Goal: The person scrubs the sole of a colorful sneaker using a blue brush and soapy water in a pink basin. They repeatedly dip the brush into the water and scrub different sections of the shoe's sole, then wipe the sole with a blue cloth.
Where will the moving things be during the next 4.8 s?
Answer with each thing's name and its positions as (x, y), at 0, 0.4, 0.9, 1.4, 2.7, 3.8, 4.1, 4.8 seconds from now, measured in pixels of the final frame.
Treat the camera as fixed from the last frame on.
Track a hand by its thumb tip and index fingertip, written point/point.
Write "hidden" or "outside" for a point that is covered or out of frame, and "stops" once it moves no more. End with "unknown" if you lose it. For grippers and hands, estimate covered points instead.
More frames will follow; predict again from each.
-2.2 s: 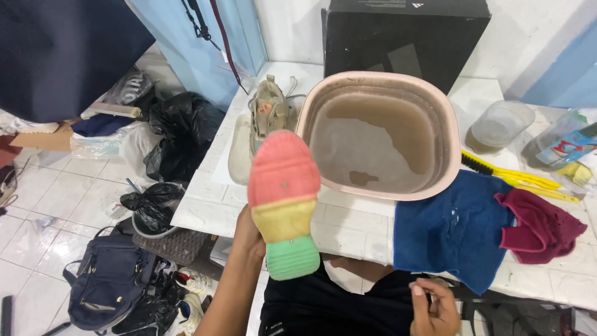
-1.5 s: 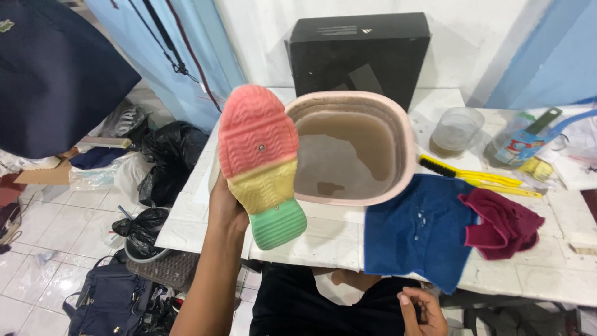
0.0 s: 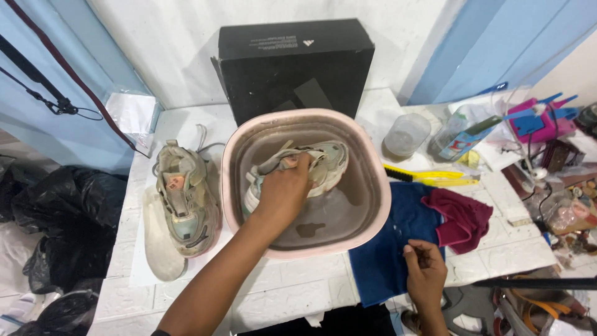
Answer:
sneaker with pink, yellow and green sole: (298, 173) (303, 178) (307, 163) (256, 158) (259, 176) stops
blue long-handled brush: (499, 119) (499, 119) (499, 119) (499, 119) (481, 125) hidden hidden hidden
flat dark green stick tool: (481, 127) (481, 127) (481, 127) (481, 127) (481, 127) (484, 126) (486, 130) (457, 106)
left hand: (315, 183)/(307, 164) (313, 186)/(320, 165) (293, 173)/(279, 154) (227, 179)/(221, 162) (228, 183)/(218, 170) (232, 188)/(223, 180) (234, 192)/(221, 175) (232, 188)/(225, 183)
right hand: (409, 247)/(410, 243) (406, 249)/(407, 244) (402, 256)/(400, 251) (486, 181)/(490, 175) (495, 109)/(505, 110) (491, 123)/(475, 113) (498, 137)/(480, 116) (466, 125)/(467, 90)

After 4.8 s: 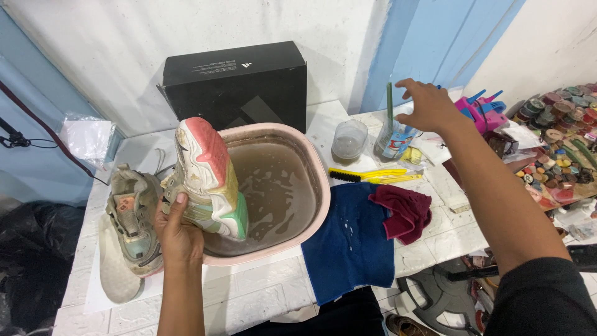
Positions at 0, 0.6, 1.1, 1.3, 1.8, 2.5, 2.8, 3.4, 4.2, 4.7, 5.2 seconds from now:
sneaker with pink, yellow and green sole: (208, 181) (205, 182) (206, 181) (205, 182) (195, 178) (186, 171) (168, 168) (167, 182) (181, 181) (169, 183) (172, 182)
blue long-handled brush: hidden (409, 121) (410, 129) (413, 127) (424, 115) (444, 105) (441, 105) (439, 103) (435, 108) (431, 109) (349, 125)
flat dark green stick tool: (390, 103) (402, 100) (402, 109) (402, 113) (403, 126) stops
left hand: (181, 189)/(175, 185) (180, 191)/(173, 188) (180, 191)/(173, 190) (178, 190)/(171, 189) (170, 195)/(156, 177) (154, 191)/(161, 173) (150, 188)/(144, 170) (144, 206)/(130, 185) (172, 206)/(147, 184) (138, 182)/(134, 168) (142, 186)/(128, 173)
right hand: (400, 118)/(397, 88) (403, 78)/(412, 75) (407, 114)/(413, 111) (421, 126)/(417, 118) (440, 100)/(445, 100) (475, 103)/(478, 102) (474, 107)/(477, 101) (472, 117)/(472, 117) (470, 119)/(468, 112) (463, 125)/(463, 122) (381, 149)/(372, 135)

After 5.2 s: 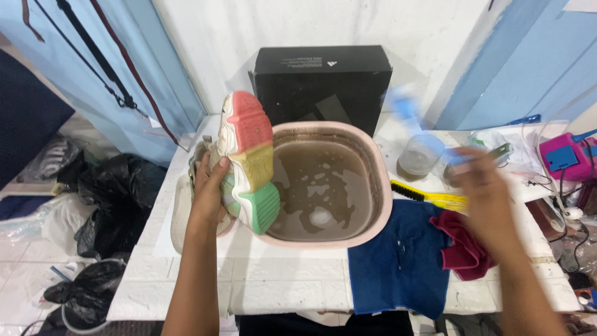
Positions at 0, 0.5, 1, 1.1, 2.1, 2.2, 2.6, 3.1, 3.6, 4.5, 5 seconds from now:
sneaker with pink, yellow and green sole: (246, 161) (249, 163) (262, 165) (265, 165) (320, 192) (321, 197) (326, 204) (328, 209) (330, 214) stops
blue long-handled brush: (427, 140) (285, 183) (302, 167) (300, 148) (375, 200) (375, 200) (378, 190) (392, 193) (387, 210) (393, 205) (377, 209)
left hand: (224, 159)/(212, 146) (223, 151)/(221, 139) (248, 153)/(246, 140) (250, 155)/(246, 141) (322, 163)/(325, 166) (323, 164)/(326, 167) (334, 174)/(334, 168) (336, 180)/(337, 173) (344, 185)/(346, 177) (340, 186)/(339, 178) (342, 186)/(340, 179)
right hand: (462, 172)/(454, 155) (319, 221)/(304, 200) (328, 198)/(315, 178) (329, 180)/(313, 162) (395, 208)/(391, 204) (397, 203)/(396, 200) (395, 196)/(400, 194) (404, 194)/(414, 196) (397, 210)/(410, 211) (403, 202)/(412, 205) (389, 210)/(401, 210)

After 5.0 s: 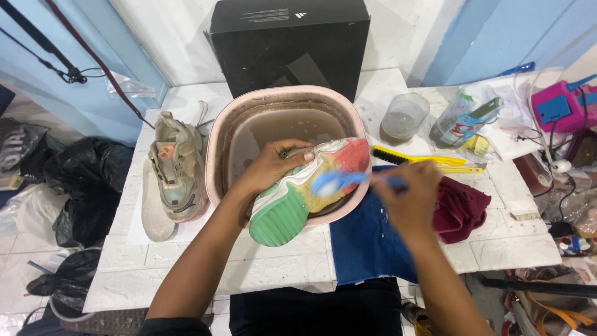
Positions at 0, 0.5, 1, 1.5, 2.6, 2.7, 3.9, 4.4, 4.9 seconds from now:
blue long-handled brush: (357, 178) (343, 182) (351, 171) (377, 157) (376, 162) (354, 183) (365, 185) (358, 192) (359, 189)
right hand: (370, 178)/(383, 178) (357, 182)/(370, 182) (365, 173)/(378, 169) (389, 158)/(404, 158) (383, 162)/(395, 165) (368, 182)/(379, 183) (375, 185)/(388, 184) (371, 190)/(377, 191) (373, 185)/(385, 182)

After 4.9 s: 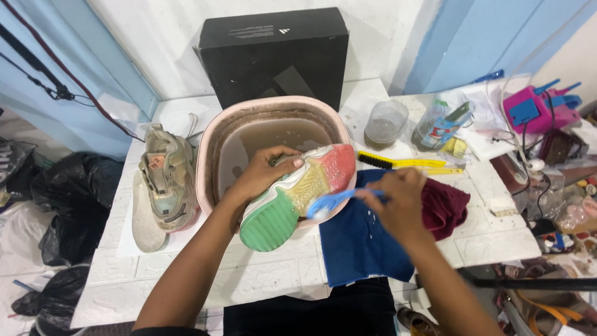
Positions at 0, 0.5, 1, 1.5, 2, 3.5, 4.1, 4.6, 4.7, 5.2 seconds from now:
sneaker with pink, yellow and green sole: (298, 194) (297, 195) (298, 195) (296, 198) (295, 202) (294, 205) (298, 204) (294, 207) (294, 204) (293, 200)
blue long-handled brush: (346, 195) (349, 194) (361, 178) (382, 167) (376, 168) (358, 177) (382, 164) (384, 161) (367, 177) (369, 173)
left hand: (306, 163)/(304, 156) (305, 163)/(303, 156) (306, 165)/(304, 157) (305, 169)/(306, 160) stops
right hand: (359, 191)/(371, 188) (361, 190)/(373, 187) (370, 174)/(384, 169) (390, 165)/(400, 162) (384, 165)/(394, 162) (368, 175)/(378, 173) (388, 161)/(399, 159) (390, 156)/(400, 155) (373, 173)/(381, 169) (377, 166)/(383, 165)

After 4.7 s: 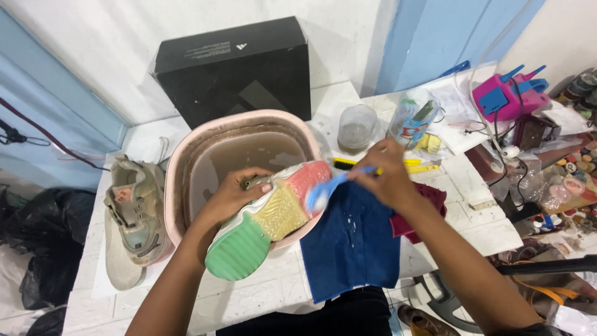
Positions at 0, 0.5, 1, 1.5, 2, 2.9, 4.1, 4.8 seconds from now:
blue long-handled brush: (340, 180) (343, 175) (342, 177) (349, 164) (338, 169) (273, 213) (297, 200) (310, 217)
left hand: (273, 187)/(275, 177) (275, 184)/(276, 173) (273, 182)/(274, 173) (272, 186)/(275, 174) (270, 179)/(273, 169) (268, 179)/(272, 169) (271, 181)/(273, 172) (266, 176)/(265, 162)
right hand: (346, 175)/(354, 170) (351, 167)/(356, 165) (350, 172)/(358, 168) (356, 158)/(361, 159) (343, 163)/(349, 167) (289, 209)/(296, 205) (308, 196)/(318, 196) (322, 207)/(330, 208)

